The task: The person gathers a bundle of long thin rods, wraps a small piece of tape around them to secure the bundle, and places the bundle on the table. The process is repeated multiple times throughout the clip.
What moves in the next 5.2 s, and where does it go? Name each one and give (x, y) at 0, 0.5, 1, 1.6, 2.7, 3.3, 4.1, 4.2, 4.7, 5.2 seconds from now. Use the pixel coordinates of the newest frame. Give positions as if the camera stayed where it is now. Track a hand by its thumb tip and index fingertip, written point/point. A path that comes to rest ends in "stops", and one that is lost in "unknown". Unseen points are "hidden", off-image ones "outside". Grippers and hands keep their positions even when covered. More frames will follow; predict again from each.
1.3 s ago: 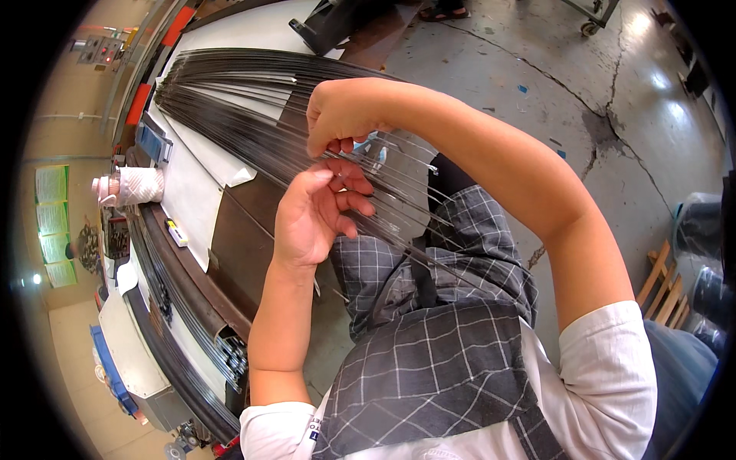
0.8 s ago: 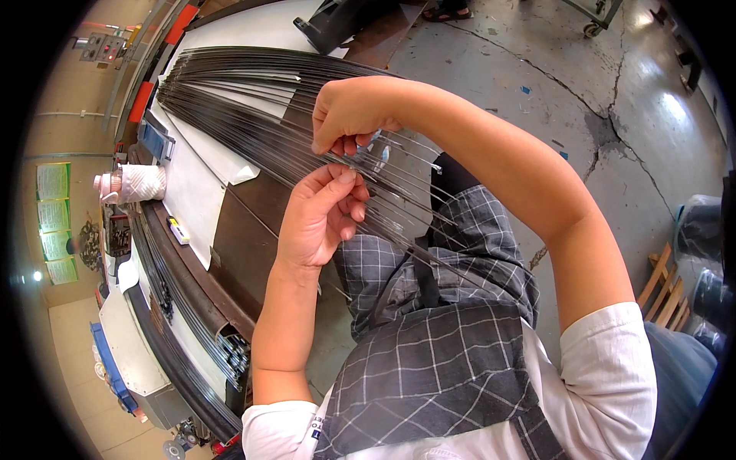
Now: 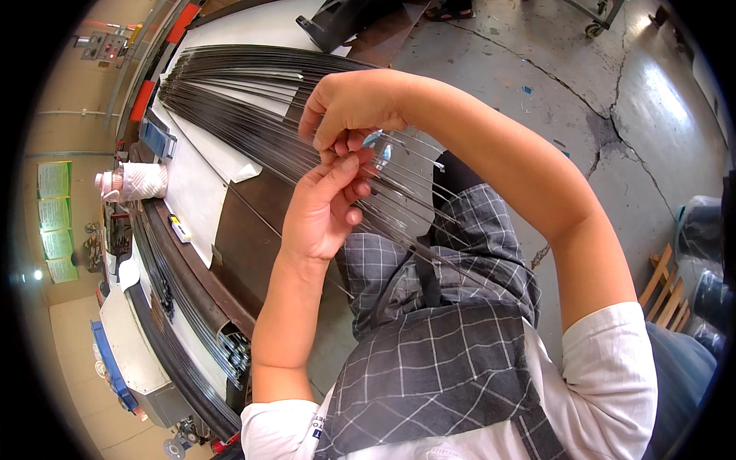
bundle of thin black rods: (278, 128) (277, 102) (306, 73) (290, 58) hidden hidden hidden hidden hidden hidden
small piece of tape: hidden hidden hidden hidden (303, 25) (301, 32) (353, 217) (359, 215) (416, 203) (416, 195)
left hand: (351, 156)/(362, 155) (351, 119)/(357, 123) (281, 111)/(297, 113) (268, 80)/(277, 80) (300, 24)/(298, 29) (298, 42)/(293, 46) (341, 219)/(346, 216) (348, 215)/(352, 212) (409, 203)/(412, 203) (412, 194)/(416, 197)
right hand: (320, 149)/(312, 143) (318, 125)/(307, 114) (372, 115)/(373, 107) (358, 74)/(369, 64) outside outside (396, 156)/(411, 158) (396, 158)/(411, 159) (389, 166)/(397, 164) (383, 170)/(390, 168)

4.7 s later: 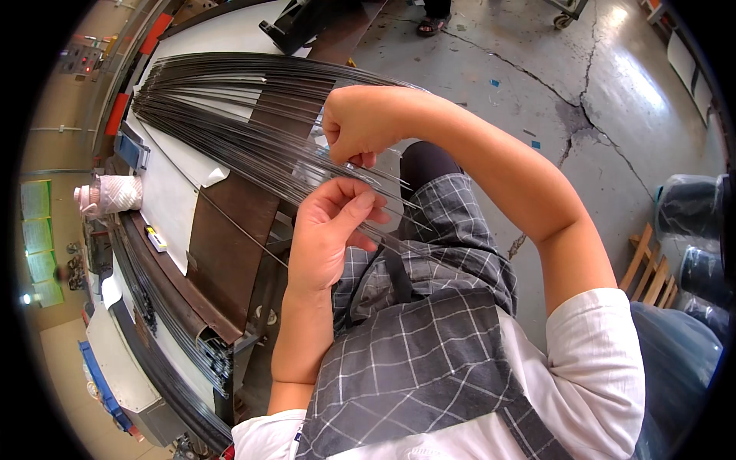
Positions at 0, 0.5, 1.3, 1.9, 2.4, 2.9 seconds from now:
small piece of tape: (374, 193) (373, 186) (370, 181) (338, 176) (357, 184) (360, 185)
left hand: (366, 193)/(371, 194) (369, 184)/(375, 187) (368, 184)/(372, 184) (328, 181)/(365, 185) (356, 195)/(364, 196) (358, 193)/(365, 196)
right hand: (346, 159)/(355, 158) (341, 163)/(348, 162) (337, 164)/(345, 163) (329, 168)/(339, 165) (325, 167)/(336, 167) (316, 169)/(327, 170)

